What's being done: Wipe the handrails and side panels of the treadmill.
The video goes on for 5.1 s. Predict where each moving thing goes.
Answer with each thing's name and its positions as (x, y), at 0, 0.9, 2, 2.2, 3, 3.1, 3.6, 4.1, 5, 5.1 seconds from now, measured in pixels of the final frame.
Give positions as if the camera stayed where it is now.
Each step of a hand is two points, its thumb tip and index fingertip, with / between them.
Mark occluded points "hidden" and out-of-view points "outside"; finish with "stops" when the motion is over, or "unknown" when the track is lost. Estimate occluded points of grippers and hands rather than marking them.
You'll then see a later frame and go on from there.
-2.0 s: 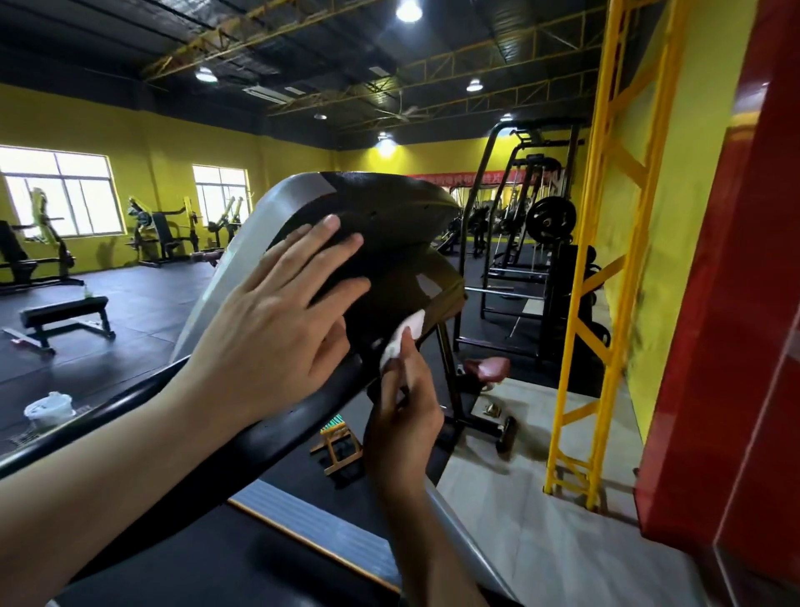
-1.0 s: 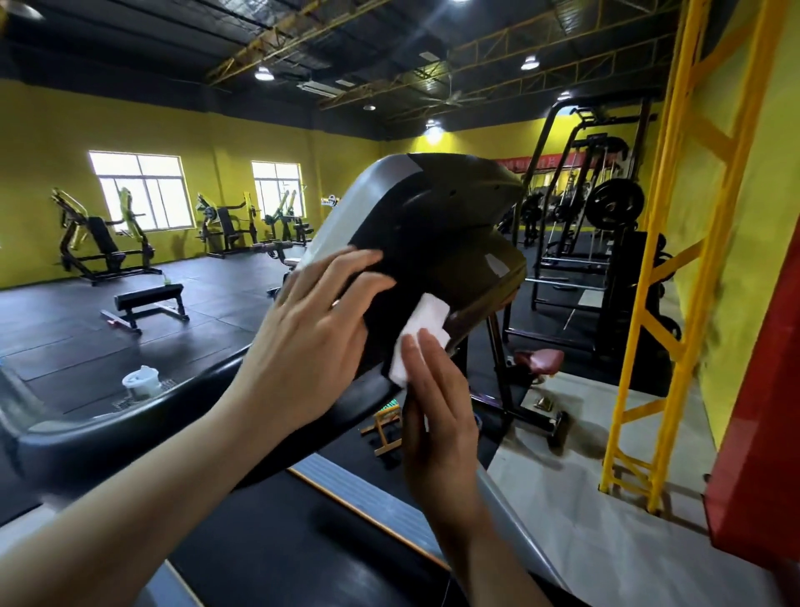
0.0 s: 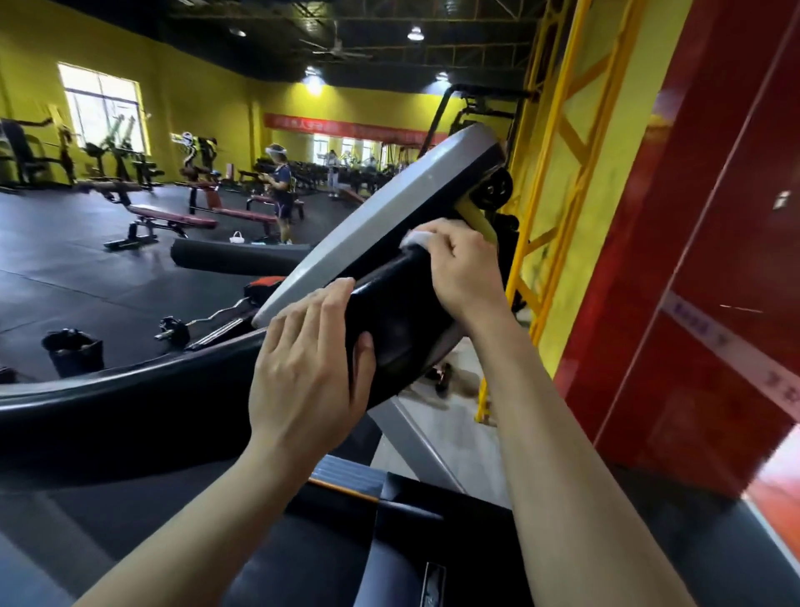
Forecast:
white cleaning wipe: (418, 239) (495, 275) (409, 270) (343, 335) (440, 312) (403, 317) (259, 321) (163, 354) (310, 388) (204, 419)
left hand: (357, 329)/(338, 285) (352, 333)/(340, 292) (245, 368)/(255, 323) (239, 373)/(251, 324) (213, 389)/(236, 329) (217, 392)/(239, 330) (167, 401)/(177, 348) (95, 422)/(132, 363) (70, 414)/(124, 362) (70, 414)/(125, 363)
right hand: (426, 235)/(406, 242) (497, 288)/(494, 270) (416, 305)/(409, 255) (335, 389)/(335, 334) (425, 333)/(452, 299) (383, 351)/(408, 309) (261, 343)/(265, 322) (152, 380)/(168, 348) (281, 409)/(327, 383) (171, 449)/(201, 414)

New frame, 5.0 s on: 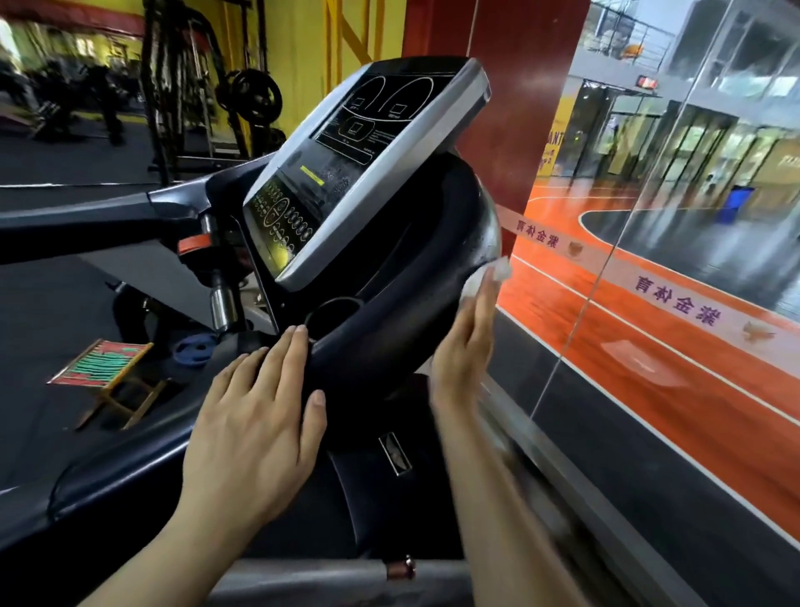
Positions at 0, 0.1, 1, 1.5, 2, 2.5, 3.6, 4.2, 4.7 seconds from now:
white cleaning wipe: (485, 277) (418, 334) (269, 363) (208, 395) (206, 344) (215, 338) (207, 221) (193, 243) (184, 274)
left hand: (310, 390)/(291, 335) (310, 390)/(293, 335) (210, 494)/(167, 409) (159, 503)/(157, 394) (93, 407)/(148, 390) (178, 359)/(217, 316) (202, 348)/(220, 308) (204, 350)/(213, 302) (197, 353)/(215, 312)
right hand: (470, 299)/(490, 270) (394, 372)/(413, 333) (284, 403)/(258, 362) (210, 411)/(198, 394) (210, 362)/(213, 369) (204, 346)/(207, 344) (214, 220)/(215, 235) (201, 251)/(190, 232) (211, 287)/(211, 287)

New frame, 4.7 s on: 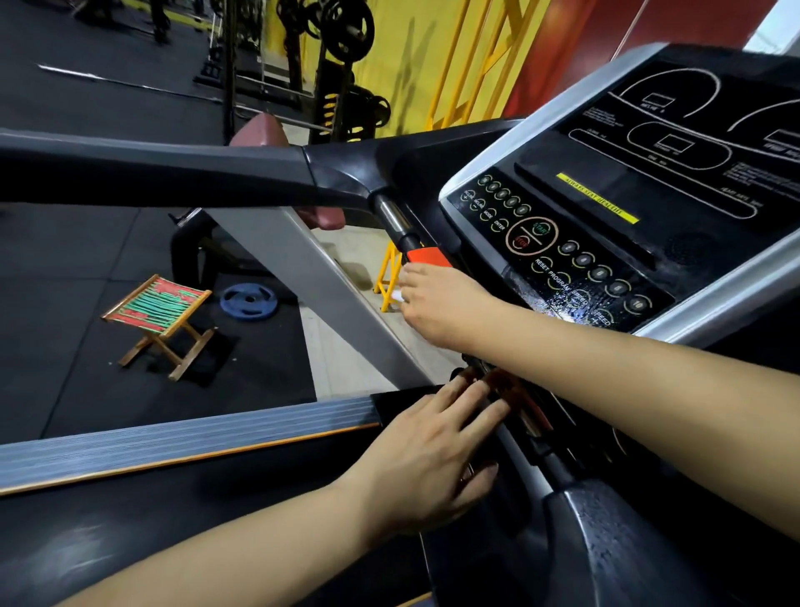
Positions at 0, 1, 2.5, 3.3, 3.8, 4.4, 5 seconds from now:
white cleaning wipe: (400, 295) (457, 306) (474, 385) (565, 452) (783, 362) (706, 369) (651, 373)
left hand: (495, 461)/(503, 393) (499, 476)/(514, 387) (429, 355)/(479, 328) (476, 376)/(487, 345) (615, 436)/(580, 442) (625, 435)/(591, 450) (620, 434)/(583, 442)
right hand: (433, 321)/(434, 321) (449, 302)/(464, 299) (478, 402)/(477, 404) (591, 480)/(547, 462) outside/(781, 374) (767, 365)/(765, 344) (697, 418)/(646, 388)

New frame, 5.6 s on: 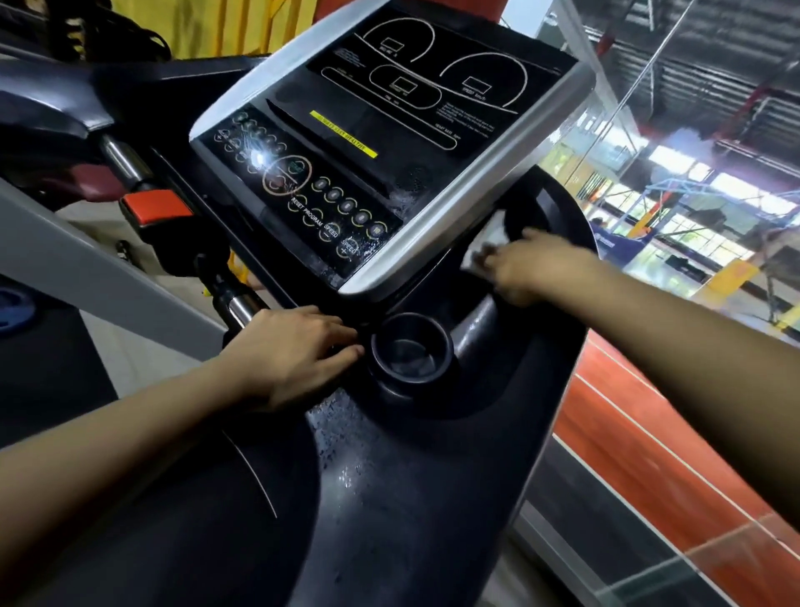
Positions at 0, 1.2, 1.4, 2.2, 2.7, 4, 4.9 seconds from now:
white cleaning wipe: (485, 245) (422, 287) (467, 285) (386, 386) (384, 314) hidden (420, 339)
left hand: (364, 343)/(355, 346) (370, 334)/(345, 337) (365, 334)/(343, 349) (342, 322)/(347, 321) (345, 321)/(347, 325) (352, 322)/(344, 333) (348, 323)/(338, 340)
right hand: (500, 285)/(474, 261) (467, 320)/(457, 315) (473, 323)/(467, 317) (380, 382)/(377, 398) (411, 314)/(401, 317) (414, 369)/(405, 361) (410, 341)/(406, 340)

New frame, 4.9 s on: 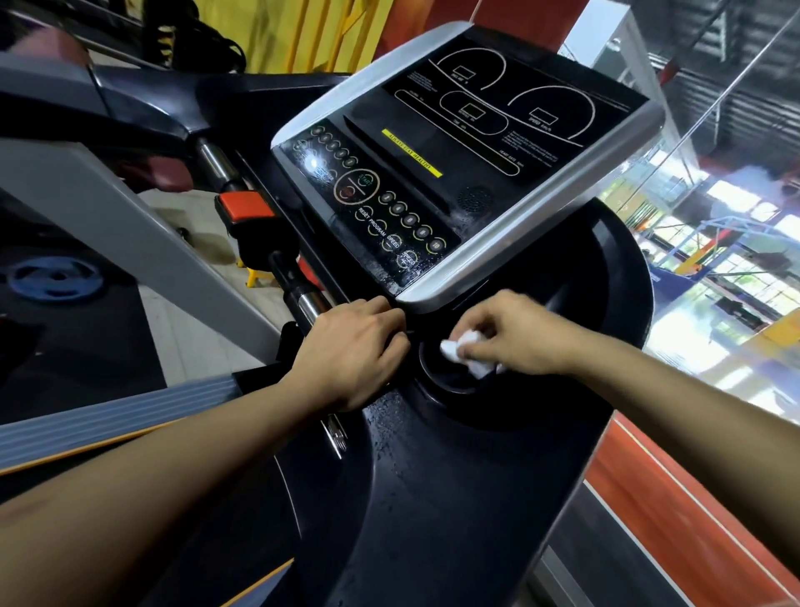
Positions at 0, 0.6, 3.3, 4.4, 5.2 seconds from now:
white cleaning wipe: (468, 352) (466, 362) (517, 549) outside outside
right hand: (457, 352)/(454, 351) (490, 381)/(472, 395) outside/(470, 549) outside outside

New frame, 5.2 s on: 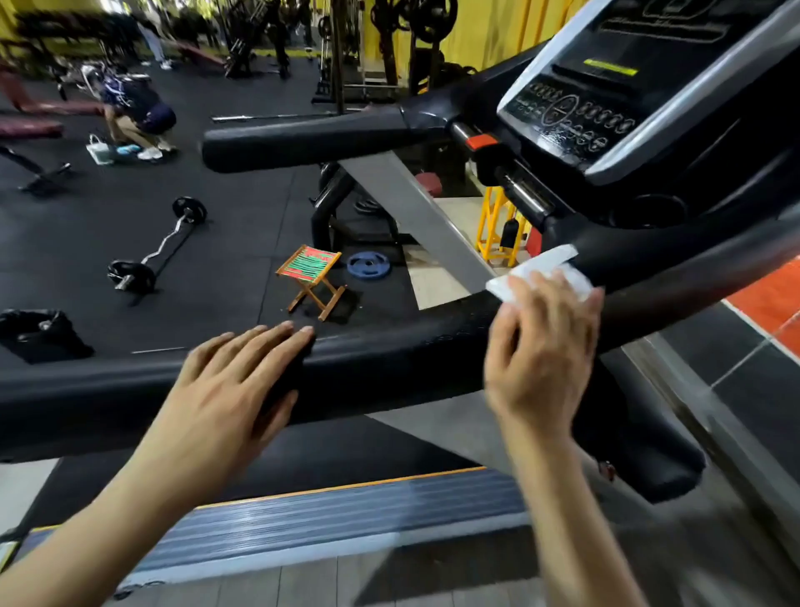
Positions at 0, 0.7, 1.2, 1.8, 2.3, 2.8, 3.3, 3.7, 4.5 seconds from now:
white cleaning wipe: (540, 275) (339, 306) (281, 323) (7, 355) (16, 360) (2, 386) (52, 425) (171, 439) (193, 359)
left hand: (288, 393)/(298, 333) (67, 413)/(80, 353) outside/(18, 368) outside outside outside outside outside outside/(33, 414)
right hand: (517, 303)/(518, 278) (297, 297)/(330, 326) (244, 349)/(267, 333) outside (17, 416)/outside outside (53, 444)/(22, 421) (172, 457)/(152, 446) (191, 384)/(176, 356)

